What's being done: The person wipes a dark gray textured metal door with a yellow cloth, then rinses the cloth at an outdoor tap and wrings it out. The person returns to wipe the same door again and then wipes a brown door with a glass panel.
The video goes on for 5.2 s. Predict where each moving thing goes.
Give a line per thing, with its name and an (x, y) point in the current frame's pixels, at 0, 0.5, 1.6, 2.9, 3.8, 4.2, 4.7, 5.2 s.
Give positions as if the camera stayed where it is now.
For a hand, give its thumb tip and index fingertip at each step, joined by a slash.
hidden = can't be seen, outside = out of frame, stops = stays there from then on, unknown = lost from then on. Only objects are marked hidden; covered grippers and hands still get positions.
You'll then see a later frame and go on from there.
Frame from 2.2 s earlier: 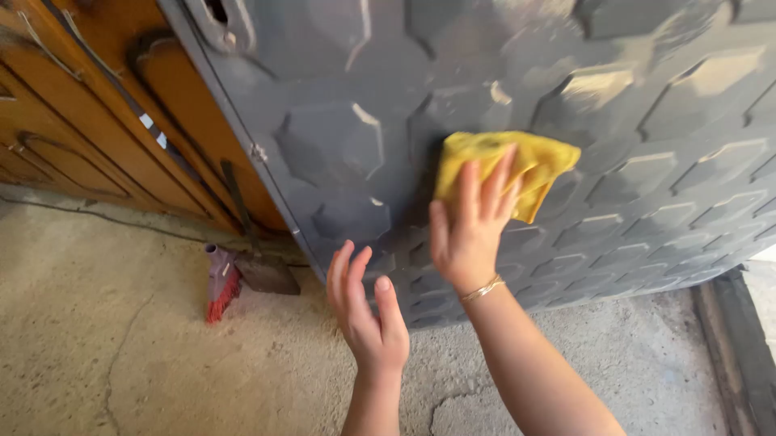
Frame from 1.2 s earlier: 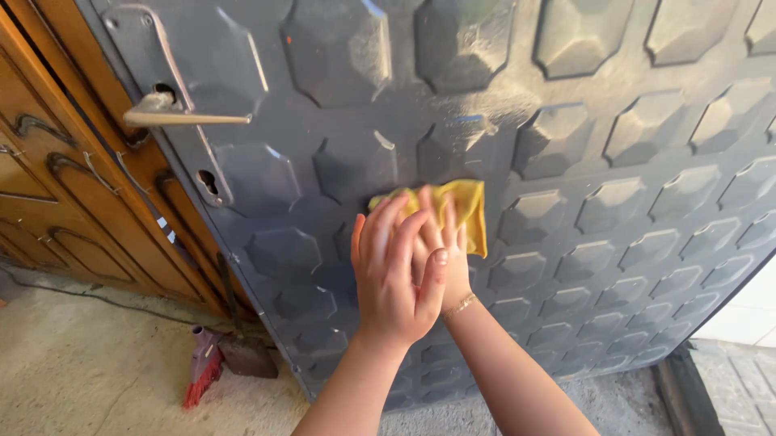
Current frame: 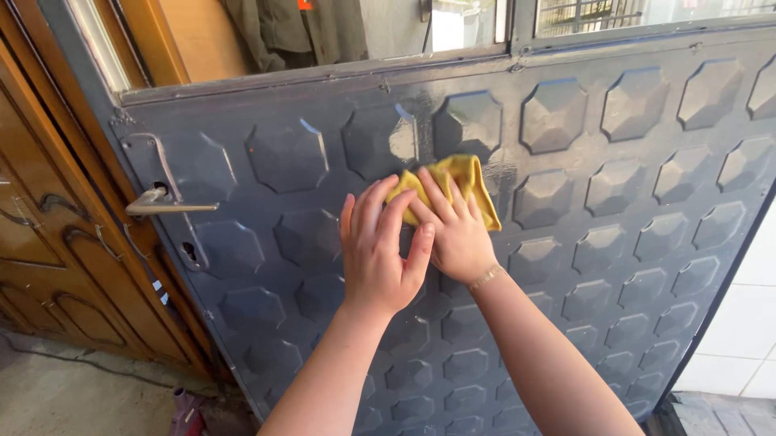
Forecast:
yellow cloth: (449, 191) (530, 163) (525, 214) (513, 250) (435, 312) (496, 302) (510, 322) (469, 318)
left hand: (430, 228)/(415, 195) (446, 230)/(431, 200) (395, 275)/(387, 247) (367, 317)/(369, 294) (354, 332)/(355, 310) (356, 339)/(357, 316) (365, 345)/(364, 320) (360, 349)/(359, 323)
right hand: (420, 225)/(403, 192) (500, 161)/(526, 127) (510, 217)/(535, 191) (501, 251)/(532, 236) (411, 330)/(412, 310) (481, 312)/(485, 294) (508, 326)/(538, 320) (464, 325)/(493, 316)

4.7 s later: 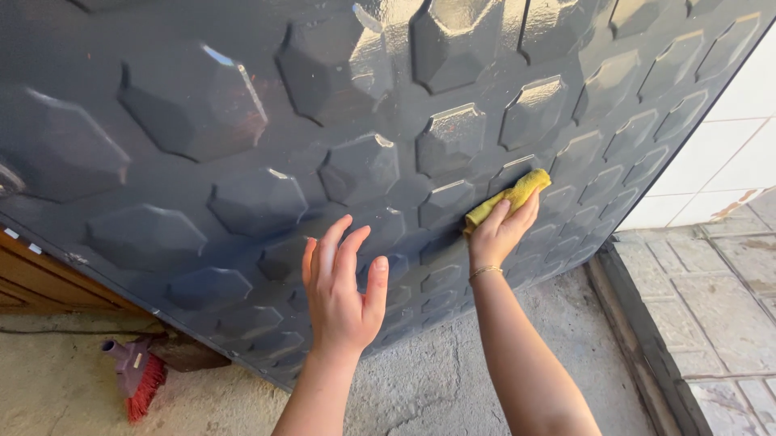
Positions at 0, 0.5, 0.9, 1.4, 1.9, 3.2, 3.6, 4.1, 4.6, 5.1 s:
yellow cloth: (508, 197) (472, 202) (424, 218) (438, 239) (498, 215) (437, 264) (492, 239) (484, 253) (411, 285) (460, 262)
left hand: (381, 260)/(369, 230) (376, 267)/(364, 236) (374, 271)/(360, 241) (378, 276)/(367, 248) (387, 278)/(376, 252) (394, 287)/(383, 263) (400, 288)/(389, 264) (401, 290)/(391, 270) (406, 294)/(396, 274) (404, 292)/(394, 276)
right hand: (507, 203)/(538, 189) (468, 211)/(499, 194) (393, 232)/(403, 208) (420, 256)/(418, 240) (481, 227)/(486, 213) (427, 266)/(462, 256) (486, 241)/(518, 232) (493, 245)/(506, 249) (420, 273)/(425, 281) (464, 257)/(488, 254)

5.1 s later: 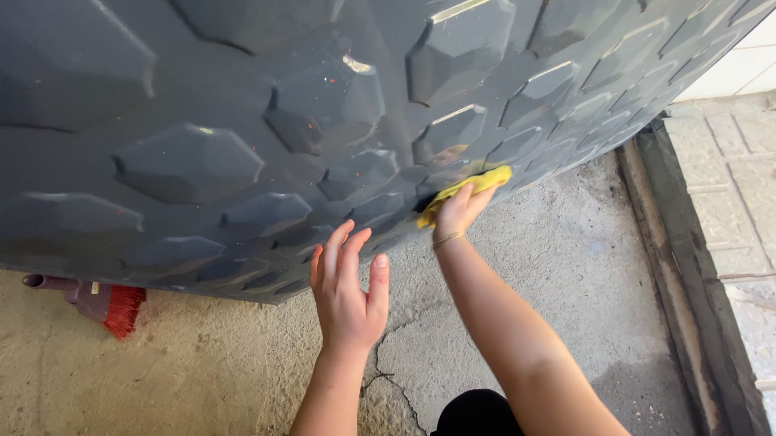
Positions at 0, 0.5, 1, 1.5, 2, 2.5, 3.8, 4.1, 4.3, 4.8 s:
yellow cloth: (464, 191) (499, 180) (428, 215) (414, 220) (481, 189) (446, 203) (417, 224) (449, 213) (464, 205) (492, 195)
right hand: (470, 185)/(501, 181) (513, 170)/(527, 175) (444, 205)/(433, 212) (427, 204)/(422, 214) (498, 167)/(502, 172) (479, 198)/(451, 189) (476, 236)/(486, 231) (480, 202)/(497, 199) (486, 198)/(506, 196) (497, 185)/(526, 178)

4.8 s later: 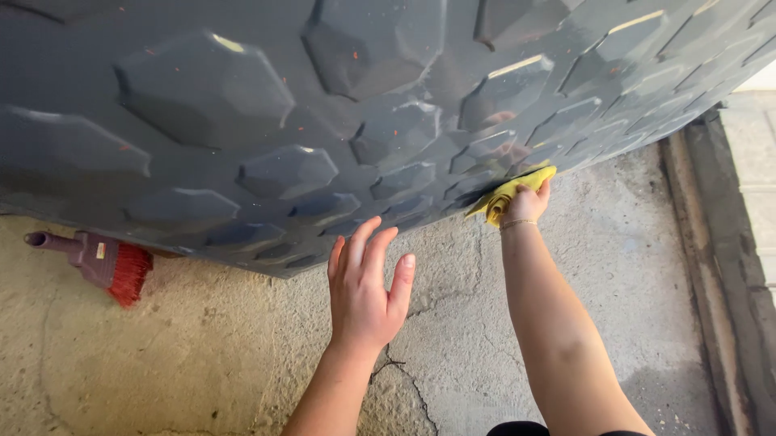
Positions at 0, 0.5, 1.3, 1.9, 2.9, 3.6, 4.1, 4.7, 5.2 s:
yellow cloth: (512, 193) (503, 235) (424, 314) (397, 351) (359, 322) (356, 368) (376, 363) (443, 353) (529, 295)
left hand: (411, 259)/(396, 230) (413, 290)/(406, 262) (397, 322)/(391, 263) (363, 319)/(350, 318) (286, 328)/(283, 310) (341, 321)/(356, 310) (324, 320)/(306, 280) (430, 320)/(435, 289) (515, 245)/(515, 234)
right hand: (518, 183)/(551, 177) (532, 231)/(529, 211) (467, 312)/(468, 290) (420, 352)/(406, 338) (402, 277)/(399, 275) (374, 351)/(358, 334) (385, 324)/(382, 328) (462, 338)/(472, 311) (636, 266)/(526, 242)

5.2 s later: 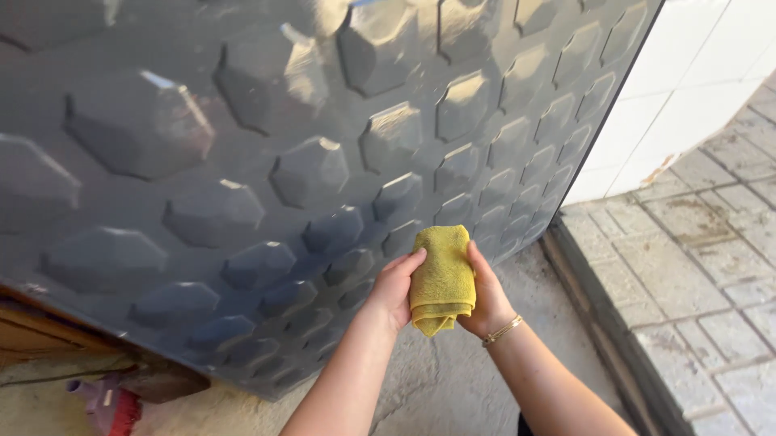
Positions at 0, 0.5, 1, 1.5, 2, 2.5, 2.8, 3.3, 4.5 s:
yellow cloth: (441, 277) (495, 214) (544, 20) outside outside outside outside outside (491, 25)
left hand: (427, 251)/(430, 252) (475, 195)/(464, 187) (461, 95)/(459, 60) (432, 134)/(409, 73) (433, 116)/(396, 63) (441, 105)/(398, 61) (437, 106)/(398, 56) (433, 106)/(397, 57) (433, 109)/(411, 53)
right hand: (471, 239)/(434, 252) (521, 192)/(501, 200) (543, 23)/(578, 7) outside outside outside outside outside (458, 32)/outside

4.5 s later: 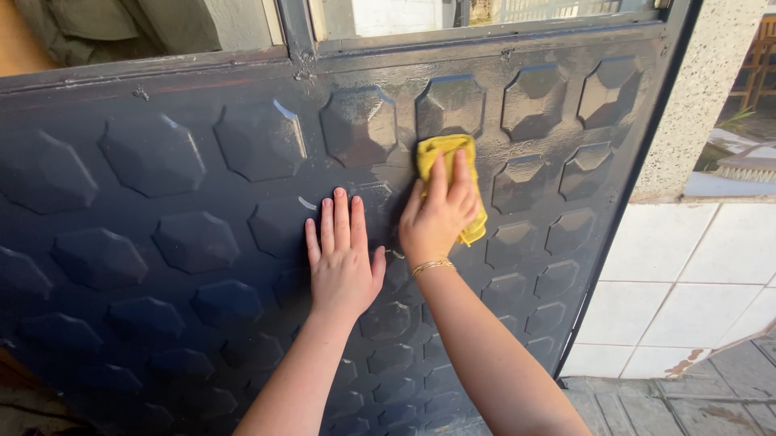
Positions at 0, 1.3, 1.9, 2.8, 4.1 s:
yellow cloth: (450, 184) (587, 137) (544, 181) (398, 229) (552, 205)
left hand: (381, 252)/(357, 201) (359, 249)/(339, 201) (370, 247)/(346, 198) (338, 252)/(346, 203) (360, 263)/(364, 227)
right hand: (418, 184)/(438, 156) (587, 161)/(584, 132) (522, 193)/(540, 167) (378, 246)/(361, 224) (554, 219)/(543, 203)

